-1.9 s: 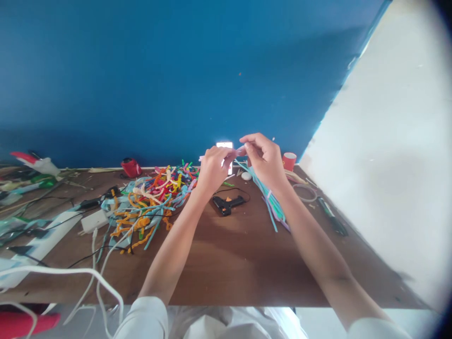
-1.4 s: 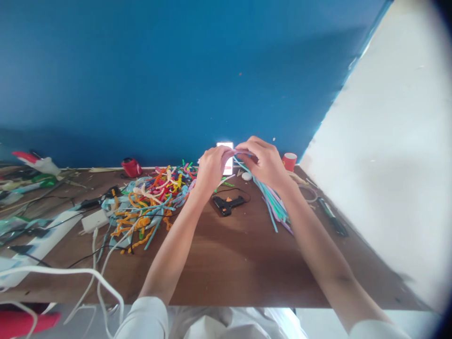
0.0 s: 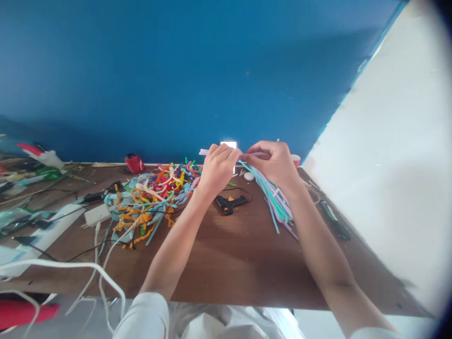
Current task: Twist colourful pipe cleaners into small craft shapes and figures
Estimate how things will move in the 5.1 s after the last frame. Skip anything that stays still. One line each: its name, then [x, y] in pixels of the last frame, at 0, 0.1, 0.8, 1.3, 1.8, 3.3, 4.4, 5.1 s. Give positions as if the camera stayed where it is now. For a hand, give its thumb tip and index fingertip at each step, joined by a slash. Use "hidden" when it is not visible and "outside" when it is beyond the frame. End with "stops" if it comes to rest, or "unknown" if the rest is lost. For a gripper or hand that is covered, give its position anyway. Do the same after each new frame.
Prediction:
left hand: [237, 154]/[238, 160] [239, 155]/[239, 159] [241, 160]/[251, 157] [240, 160]/[251, 156] [238, 155]/[248, 150] [241, 160]/[251, 154] [241, 159]/[243, 161] [244, 159]/[241, 170]
right hand: [242, 157]/[245, 159] [243, 157]/[247, 159] [251, 152]/[258, 162] [251, 150]/[254, 160] [249, 145]/[254, 159] [252, 147]/[259, 161] [249, 157]/[247, 163] [245, 158]/[241, 161]

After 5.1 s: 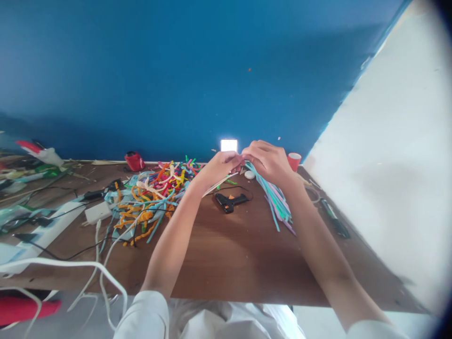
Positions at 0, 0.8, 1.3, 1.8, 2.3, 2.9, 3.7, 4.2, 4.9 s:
bunch of pale pink pipe cleaners: [241, 156] [241, 149] [237, 144] [242, 151] [245, 162] [246, 158] [247, 149] [242, 163] [248, 156]
left hand: [246, 157]/[242, 168] [241, 151]/[241, 159] [233, 148]/[235, 155] [242, 154]/[235, 164] [241, 164]/[230, 170] [244, 158]/[233, 165] [244, 153]/[237, 161] [243, 170]/[233, 175] [250, 159]/[239, 166]
right hand: [247, 156]/[243, 159] [245, 149]/[252, 145] [241, 155]/[243, 161] [243, 156]/[248, 162] [245, 157]/[247, 162] [244, 164]/[248, 170] [247, 159]/[246, 161] [241, 166]/[242, 168] [247, 161]/[248, 165]

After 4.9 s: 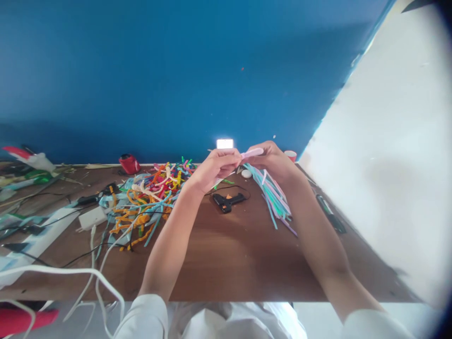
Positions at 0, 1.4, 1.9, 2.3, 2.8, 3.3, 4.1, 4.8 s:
bunch of pale pink pipe cleaners: [243, 155] [239, 165] [243, 156] [246, 167] [240, 163] [238, 148] [244, 145] [231, 142]
left hand: [245, 158]/[234, 166] [235, 167]/[234, 176] [243, 158]/[237, 169] [246, 171]/[238, 181] [240, 165]/[238, 173] [239, 148]/[232, 162] [245, 154]/[244, 148] [231, 145]/[232, 151]
right hand: [242, 161]/[243, 165] [241, 162]/[242, 166] [243, 163]/[243, 165] [246, 163]/[245, 163] [243, 164]/[239, 167] [246, 159]/[239, 159] [254, 141]/[255, 143] [244, 147]/[241, 150]

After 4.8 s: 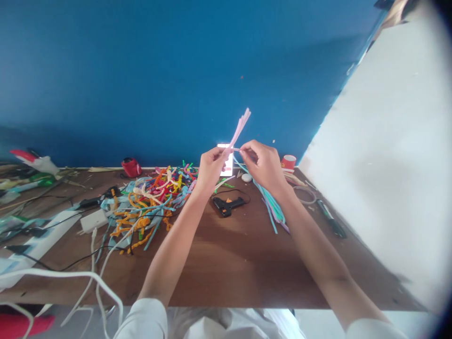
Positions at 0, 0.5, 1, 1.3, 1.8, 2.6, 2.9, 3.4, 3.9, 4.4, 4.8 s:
bunch of pale pink pipe cleaners: [230, 147] [236, 165] [245, 163] [235, 152] [244, 174] [238, 163] [246, 172] [237, 152] [246, 169] [250, 157] [243, 156]
left hand: [230, 149]/[232, 155] [229, 166]/[231, 172] [245, 165]/[244, 171] [233, 155]/[234, 160] [237, 174]/[241, 179] [234, 164]/[235, 167] [238, 172]/[242, 178] [237, 154]/[237, 160] [239, 170]/[243, 176] [249, 160]/[247, 164] [237, 158]/[241, 160]
right hand: [243, 152]/[240, 155] [245, 157]/[241, 162] [246, 163]/[247, 166] [244, 166]/[246, 174] [245, 163]/[246, 169] [246, 163]/[247, 170] [247, 163]/[250, 169] [245, 162]/[248, 170] [251, 163]/[252, 169] [252, 168]/[256, 174] [251, 163]/[253, 170]

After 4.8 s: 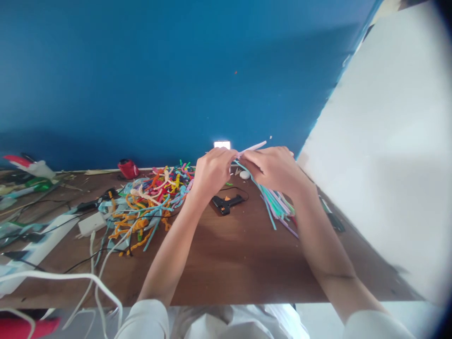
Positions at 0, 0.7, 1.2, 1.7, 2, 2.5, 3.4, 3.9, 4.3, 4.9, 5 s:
bunch of pale pink pipe cleaners: [239, 153] [244, 161] [234, 156] [243, 171] [233, 145] [238, 162] [234, 152] [243, 170] [234, 148] [238, 168] [241, 172]
left hand: [233, 156]/[237, 157] [244, 162]/[243, 164] [230, 157]/[233, 159] [238, 169]/[239, 171] [230, 147]/[232, 150] [235, 161]/[236, 166] [232, 154]/[234, 158] [240, 170]/[241, 172] [235, 150]/[234, 154] [232, 167]/[236, 173] [232, 171]/[238, 176]
right hand: [247, 161]/[249, 168] [248, 166]/[251, 169] [242, 159]/[246, 166] [245, 162]/[248, 168] [239, 156]/[244, 165] [244, 156]/[246, 162] [240, 158]/[243, 163] [244, 161]/[249, 169] [238, 156]/[241, 165] [241, 160]/[247, 168] [240, 162]/[246, 170]

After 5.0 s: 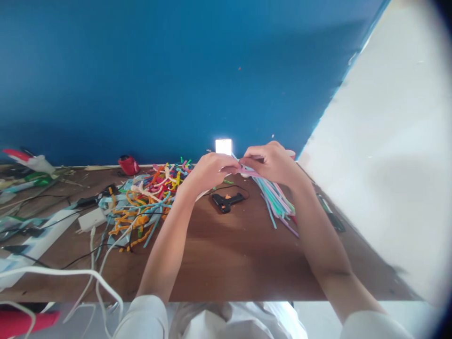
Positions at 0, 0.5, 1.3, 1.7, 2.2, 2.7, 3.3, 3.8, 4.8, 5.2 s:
bunch of pale pink pipe cleaners: [243, 169] [240, 147] [233, 147] [236, 157] [246, 170] [232, 147] [238, 171] [233, 145] [240, 167] [235, 144]
left hand: [234, 169]/[240, 174] [241, 149]/[241, 151] [233, 147]/[232, 150] [231, 158]/[235, 161] [242, 169]/[240, 174] [230, 149]/[229, 155] [233, 171]/[233, 175] [234, 144]/[231, 152] [239, 165]/[236, 167] [234, 146]/[232, 152]
right hand: [242, 160]/[248, 168] [243, 150]/[250, 163] [242, 156]/[245, 162] [244, 157]/[244, 163] [245, 160]/[247, 167] [236, 156]/[233, 161] [236, 165]/[245, 173] [235, 153]/[235, 162] [240, 161]/[244, 168] [241, 151]/[237, 157]

